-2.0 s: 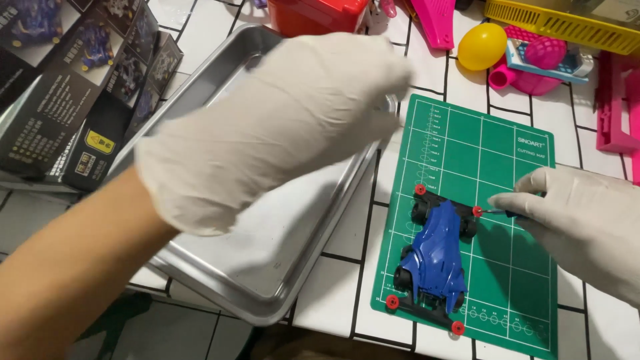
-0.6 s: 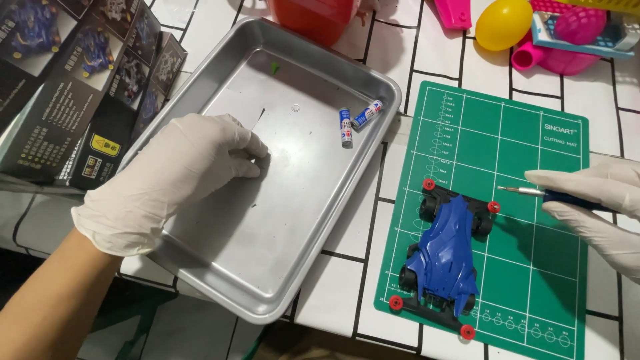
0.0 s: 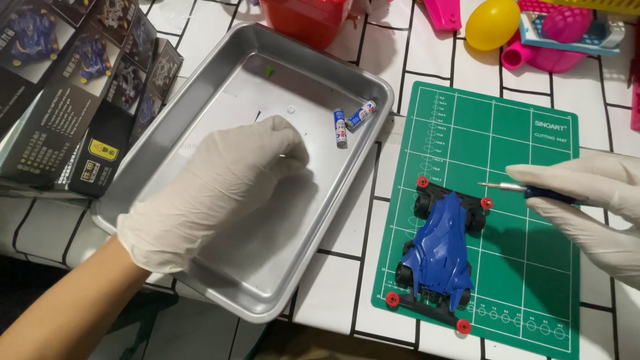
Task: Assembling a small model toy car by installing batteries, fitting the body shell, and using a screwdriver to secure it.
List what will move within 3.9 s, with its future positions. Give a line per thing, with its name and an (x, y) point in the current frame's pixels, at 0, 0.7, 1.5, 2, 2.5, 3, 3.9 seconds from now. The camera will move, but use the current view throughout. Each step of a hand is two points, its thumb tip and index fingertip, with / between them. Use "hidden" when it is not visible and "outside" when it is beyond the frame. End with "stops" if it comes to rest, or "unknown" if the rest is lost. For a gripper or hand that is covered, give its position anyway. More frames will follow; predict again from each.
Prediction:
blue-handled screwdriver: (535, 192) (478, 212) (472, 206) (468, 208) (466, 211) (466, 206) (484, 185)
tiny silver screw: hidden hidden hidden hidden (433, 205) (436, 197) (441, 181)
left hand: (298, 160)/(304, 170) (419, 193)/(427, 196) (414, 196)/(426, 199) (419, 196)/(426, 194) (421, 199)/(429, 196) (406, 197)/(422, 203) (401, 179)/(426, 159)
right hand: (532, 205)/(515, 173) (482, 219)/(479, 193) (479, 214)/(470, 189) (478, 216)/(466, 193) (473, 219)/(463, 196) (479, 212)/(466, 193) (486, 190)/(473, 176)

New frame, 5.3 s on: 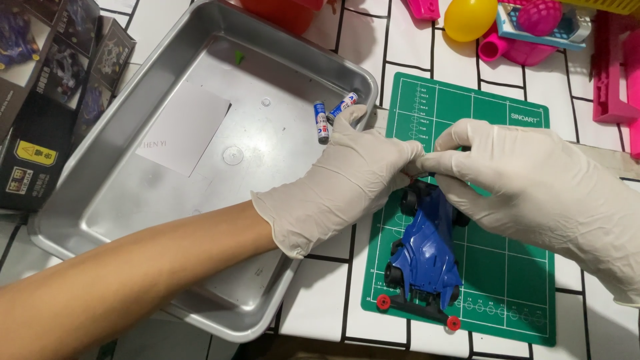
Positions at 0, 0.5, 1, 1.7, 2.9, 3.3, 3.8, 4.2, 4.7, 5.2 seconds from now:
blue-handled screwdriver: (432, 174) hidden hidden hidden hidden hidden (552, 162) (539, 177) (537, 186) (535, 195)
left hand: (415, 157)/(366, 106) (406, 167)/(398, 168) (402, 168)/(401, 154) (405, 170)/(399, 172) (406, 175)/(403, 140) (405, 172)/(403, 176) (403, 146)/(415, 136) (231, 210)/(243, 212) (227, 204)/(232, 209) (221, 200)/(228, 205)
right hand: (443, 177)/(422, 160) (451, 178)/(425, 160) (449, 167)/(432, 160) (445, 173)/(423, 157) (443, 181)/(430, 163) (465, 177)/(445, 172) (547, 170)/(544, 140) (537, 184)/(530, 162) (538, 194)/(528, 172) (538, 199)/(530, 176)

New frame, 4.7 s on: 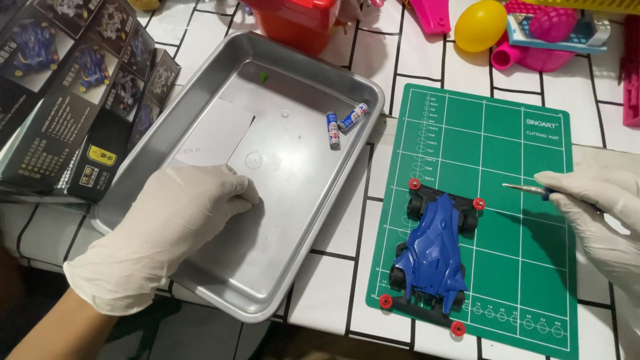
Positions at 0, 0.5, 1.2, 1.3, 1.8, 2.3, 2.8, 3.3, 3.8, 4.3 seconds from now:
blue-handled screwdriver: (552, 193) (543, 200) (534, 217) (532, 219) (507, 224) (500, 222) (534, 234) (546, 258) (577, 326) outside
tiny silver screw: hidden hidden hidden hidden (463, 218) (461, 216) (464, 237) (467, 259) (471, 285) hidden
left hand: (246, 204)/(251, 210) (240, 200)/(246, 205) (458, 213)/(471, 213) (458, 211)/(482, 199) (456, 219)/(486, 194) (456, 214)/(481, 193) (462, 213)/(480, 197) (481, 226)/(505, 211) (440, 286)/(473, 224) (472, 352)/(479, 299)
right hand: (553, 201)/(543, 179) (547, 204)/(537, 181) (530, 229)/(522, 200) (531, 228)/(521, 203) (514, 231)/(508, 206) (506, 234)/(501, 207) (518, 239)/(496, 215) (524, 266)/(551, 222) (550, 329)/(565, 284) outside/(519, 331)

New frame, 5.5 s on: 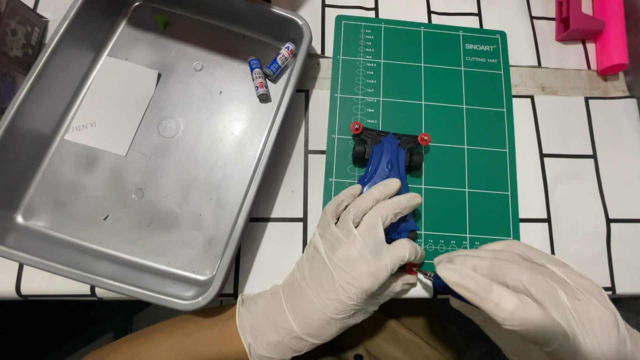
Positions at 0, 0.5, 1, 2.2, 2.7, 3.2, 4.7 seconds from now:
blue-handled screwdriver: (449, 287) (444, 287) (488, 273) (460, 290) (459, 294) (462, 285) (467, 275)
left hand: (423, 276)/(409, 256) (422, 276)/(411, 257) (426, 284)/(413, 265) (400, 266)/(393, 280) (410, 277)/(408, 268) (417, 285)/(409, 263) (412, 279)/(407, 262)
right hand: (459, 307)/(447, 264) (463, 309)/(440, 261) (486, 282)/(476, 239) (457, 307)/(444, 246) (465, 314)/(444, 253) (463, 300)/(440, 243) (461, 294)/(439, 232)

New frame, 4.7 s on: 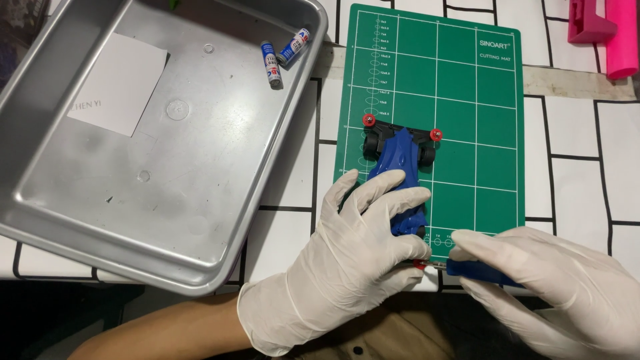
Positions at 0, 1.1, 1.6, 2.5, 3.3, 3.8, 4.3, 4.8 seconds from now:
blue-handled screwdriver: (478, 271) (475, 289) (478, 287) (488, 288) (508, 282) (504, 274) (498, 263) (482, 256)
left hand: (421, 273)/(418, 256) (421, 274)/(414, 260) (420, 276)/(413, 260) (421, 279)/(415, 259) (426, 273)/(421, 266) (422, 265)/(422, 260) (433, 275)/(428, 259) (435, 279)/(430, 262)
right hand: (470, 289)/(452, 227) (456, 314)/(456, 261) (456, 325)/(500, 288) (462, 324)/(524, 293) (482, 308)/(533, 299) (492, 301)/(489, 252) (497, 280)/(492, 240) (485, 271)/(473, 229)

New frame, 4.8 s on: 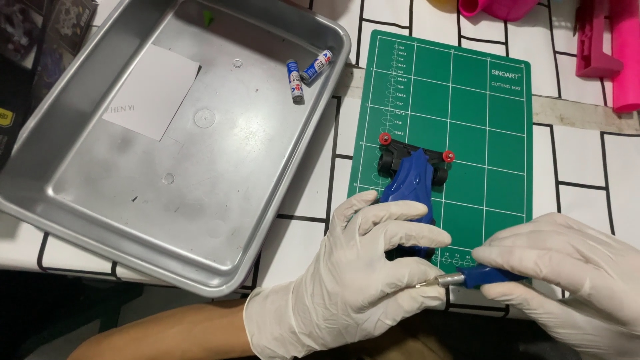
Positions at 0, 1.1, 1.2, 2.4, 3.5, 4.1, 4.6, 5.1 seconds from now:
blue-handled screwdriver: (488, 276) (493, 113) (466, 109) (552, 151) (531, 185) (519, 190) (520, 243) (514, 290)
left hand: (444, 294)/(439, 279) (429, 283)/(429, 275) (430, 284)/(430, 275) (175, 171)/(186, 147) (174, 223)/(175, 224) (289, 199)/(296, 215) (455, 278)/(465, 266) (452, 264)/(447, 248)
right hand: (490, 291)/(480, 249) (503, 121)/(487, 94) (470, 104)/(463, 91) (552, 168)/(548, 140) (541, 192)/(536, 168) (523, 200)/(534, 175) (519, 259)/(540, 230) (518, 304)/(533, 295)

